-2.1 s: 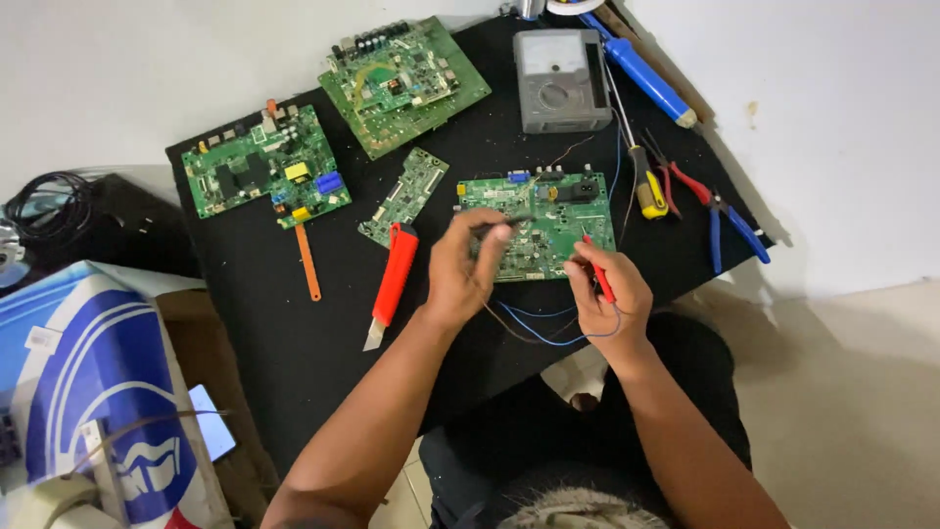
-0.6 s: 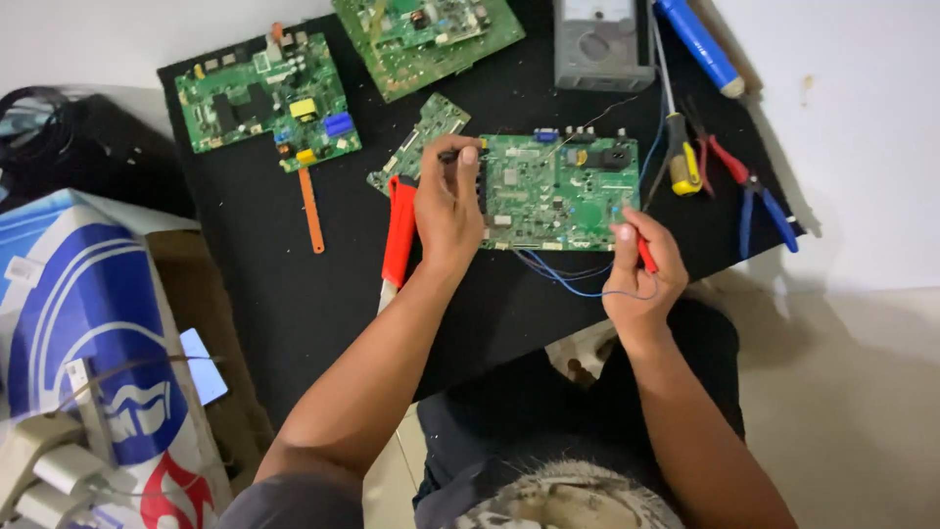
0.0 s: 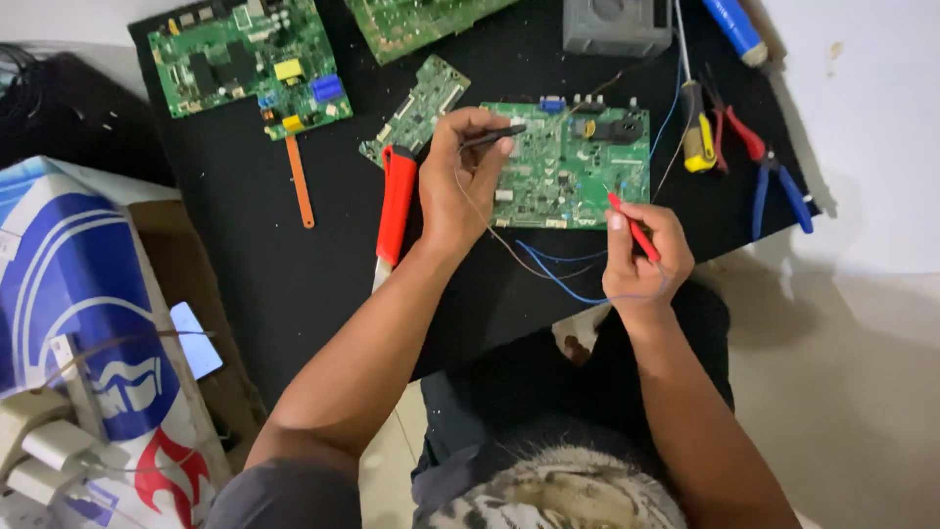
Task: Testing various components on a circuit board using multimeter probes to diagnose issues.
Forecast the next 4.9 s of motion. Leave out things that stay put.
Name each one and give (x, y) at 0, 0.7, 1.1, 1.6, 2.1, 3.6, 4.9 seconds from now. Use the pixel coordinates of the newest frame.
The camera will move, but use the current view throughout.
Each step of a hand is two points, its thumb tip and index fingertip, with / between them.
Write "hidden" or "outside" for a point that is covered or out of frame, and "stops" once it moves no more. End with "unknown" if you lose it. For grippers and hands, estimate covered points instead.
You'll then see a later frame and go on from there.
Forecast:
red multimeter probe: (634, 229) (593, 233) (608, 229) (593, 235) (596, 230) (603, 232) (601, 241)
black multimeter probe: (492, 137) (475, 142) (489, 142) (504, 159) (510, 157) (497, 148) (510, 164)
left hand: (502, 137)/(493, 122) (495, 136)/(492, 128) (503, 142)/(501, 135) (527, 153)/(524, 159) (528, 155)/(525, 149) (516, 147)/(512, 138) (524, 153)/(520, 146)
right hand: (616, 211)/(622, 210) (563, 226)/(573, 211) (584, 215)/(587, 213) (572, 224)/(573, 217) (574, 218)/(576, 213) (582, 217)/(580, 207) (582, 226)/(580, 213)

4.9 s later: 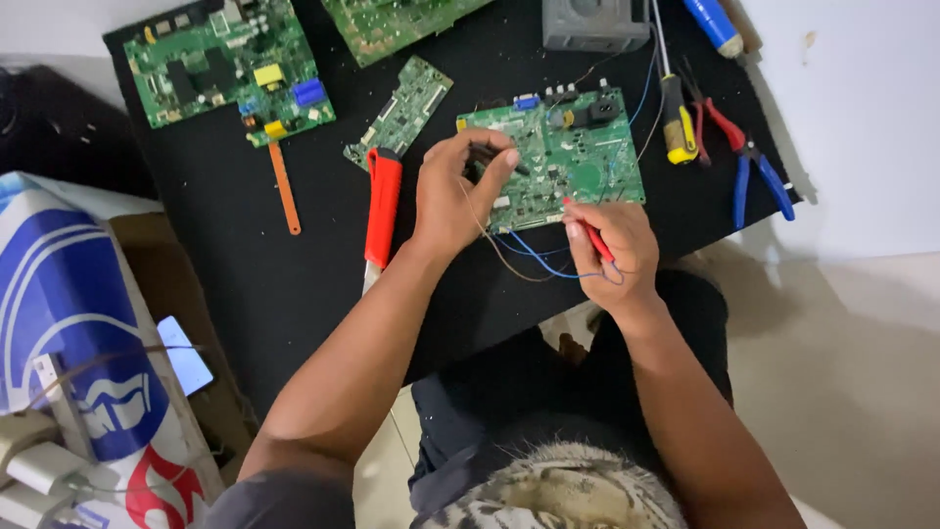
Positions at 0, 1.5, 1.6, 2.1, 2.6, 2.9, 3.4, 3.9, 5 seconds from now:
left hand: (510, 147)/(505, 140) (522, 168)/(517, 161) stops
right hand: (571, 218)/(568, 206) (570, 231)/(565, 231) (569, 230)/(564, 230) (572, 230)/(568, 232) (566, 232)/(561, 231) stops

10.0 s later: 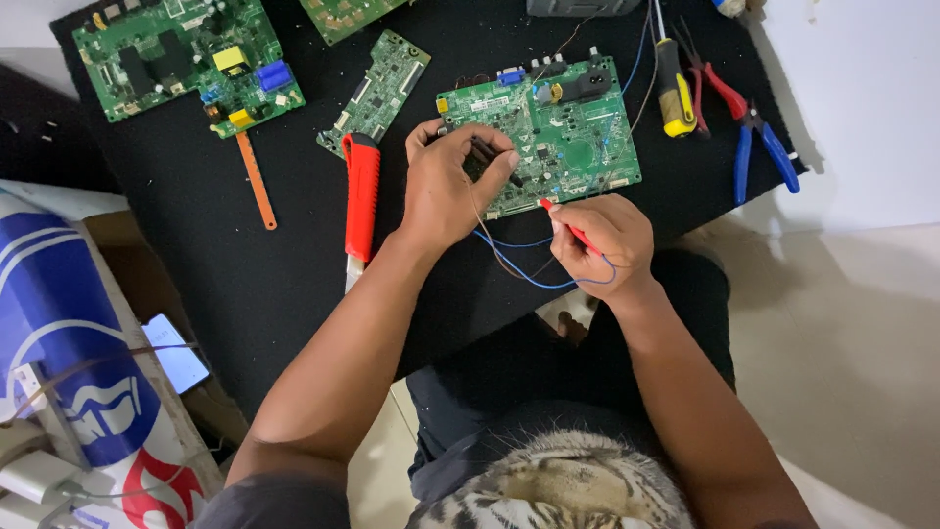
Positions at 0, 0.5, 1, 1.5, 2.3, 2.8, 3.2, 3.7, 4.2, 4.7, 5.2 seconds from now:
red multimeter probe: (571, 228) (570, 230) (570, 230) (569, 232) (574, 237) (589, 211) (606, 201) (611, 197) (608, 200) stops
black multimeter probe: (491, 159) (493, 160) (494, 157) (493, 158) (491, 160) (538, 195) (583, 190) (587, 179) (585, 183) stops
left hand: (511, 157)/(508, 147) (515, 157)/(510, 146) (516, 156)/(510, 146) (514, 157)/(509, 147) (511, 155)/(508, 146) (555, 211)/(561, 188) (515, 184)/(541, 170) (534, 210)/(511, 197) (533, 200)/(518, 202) (528, 189)/(516, 202) (527, 188)/(516, 199)
right hand: (557, 217)/(551, 215) (557, 219)/(552, 218) (558, 220)/(552, 218) (558, 221)/(551, 220) (559, 222)/(553, 221) (555, 215)/(564, 191) (582, 198)/(588, 190) (581, 195)/(592, 183) (578, 196)/(592, 188) (580, 192)/(589, 187) (578, 196)/(584, 187)

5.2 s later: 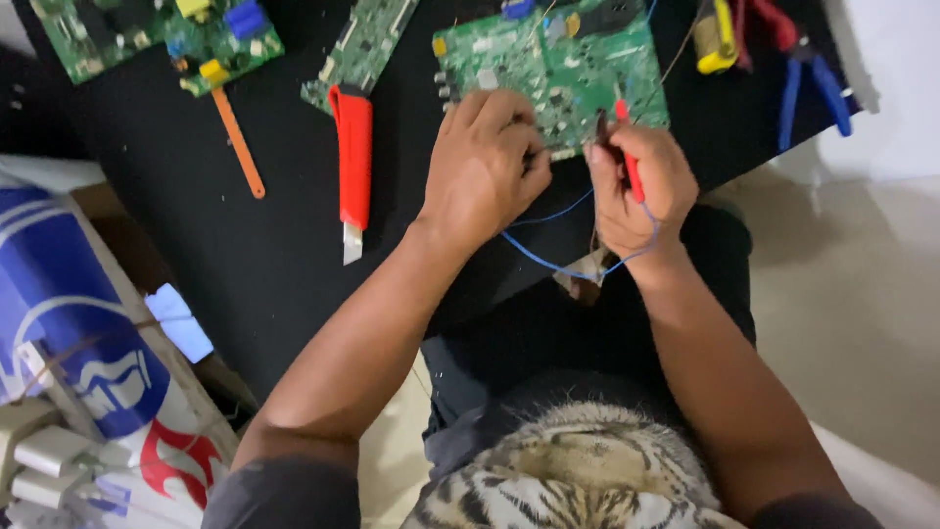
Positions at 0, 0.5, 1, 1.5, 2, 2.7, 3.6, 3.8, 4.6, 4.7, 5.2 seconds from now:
red multimeter probe: (629, 151) (627, 149) (629, 148) (635, 150) (632, 151) (629, 152) (634, 152) (636, 152) (659, 158) (658, 163) (651, 161)
black multimeter probe: (602, 129) (600, 127) (602, 126) (608, 127) (602, 131) (601, 127) (605, 128) (605, 127) (642, 106) (640, 111) (634, 110)
left hand: (541, 137)/(528, 151) (535, 132)/(524, 141) (547, 147)/(526, 146) (544, 137)/(525, 154) (537, 138)/(528, 149) (540, 127)/(539, 134) (541, 140)/(526, 154) (538, 143)/(524, 153) (539, 158)/(526, 151) (539, 156)/(524, 155) (542, 149)/(531, 155)
right hand: (600, 144)/(607, 134) (596, 142)/(605, 133) (596, 141)/(606, 134) (607, 141)/(611, 136) (601, 140)/(608, 133) (596, 142)/(607, 137) (593, 137)/(614, 134) (594, 136)/(615, 135) (624, 134)/(635, 124) stops

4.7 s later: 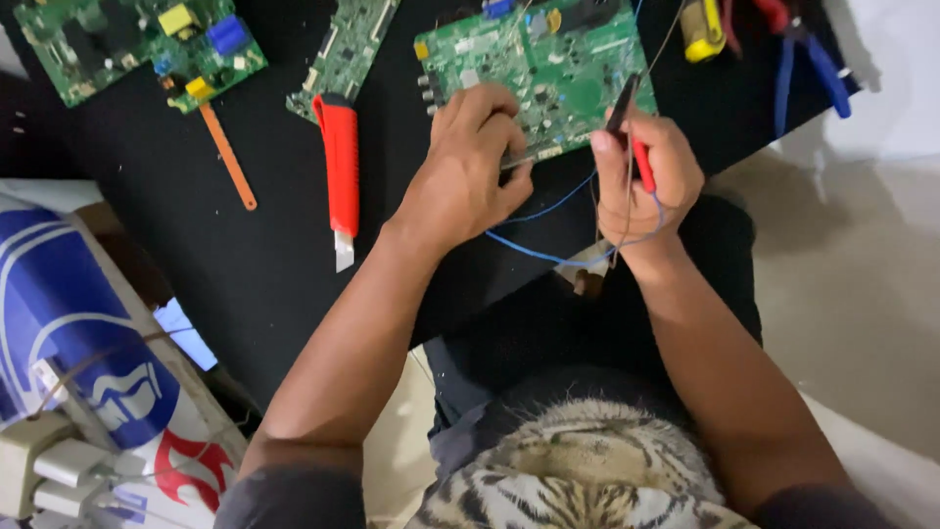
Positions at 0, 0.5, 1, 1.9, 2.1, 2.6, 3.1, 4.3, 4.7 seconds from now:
red multimeter probe: (642, 159) (634, 157) (598, 154) (581, 174) (582, 175) (575, 177) (574, 177) (585, 177) (621, 161)
black multimeter probe: (621, 107) (614, 107) (536, 151) (462, 100) (465, 101) (470, 98) (470, 99) (478, 106) (480, 105)
left hand: (525, 157)/(508, 156) (527, 149)/(516, 156) (549, 159)/(561, 127) (496, 99)/(494, 100) (499, 103)/(496, 97) (504, 107)/(502, 102) (504, 105)/(502, 100) (514, 112)/(507, 103) (516, 116)/(507, 109)
right hand: (604, 133)/(618, 124) (599, 135)/(614, 124) (572, 146)/(572, 129) (559, 163)/(556, 157) (559, 163)/(554, 156) (555, 170)/(550, 163) (553, 168)/(547, 159) (565, 165)/(561, 155) (598, 152)/(600, 141)

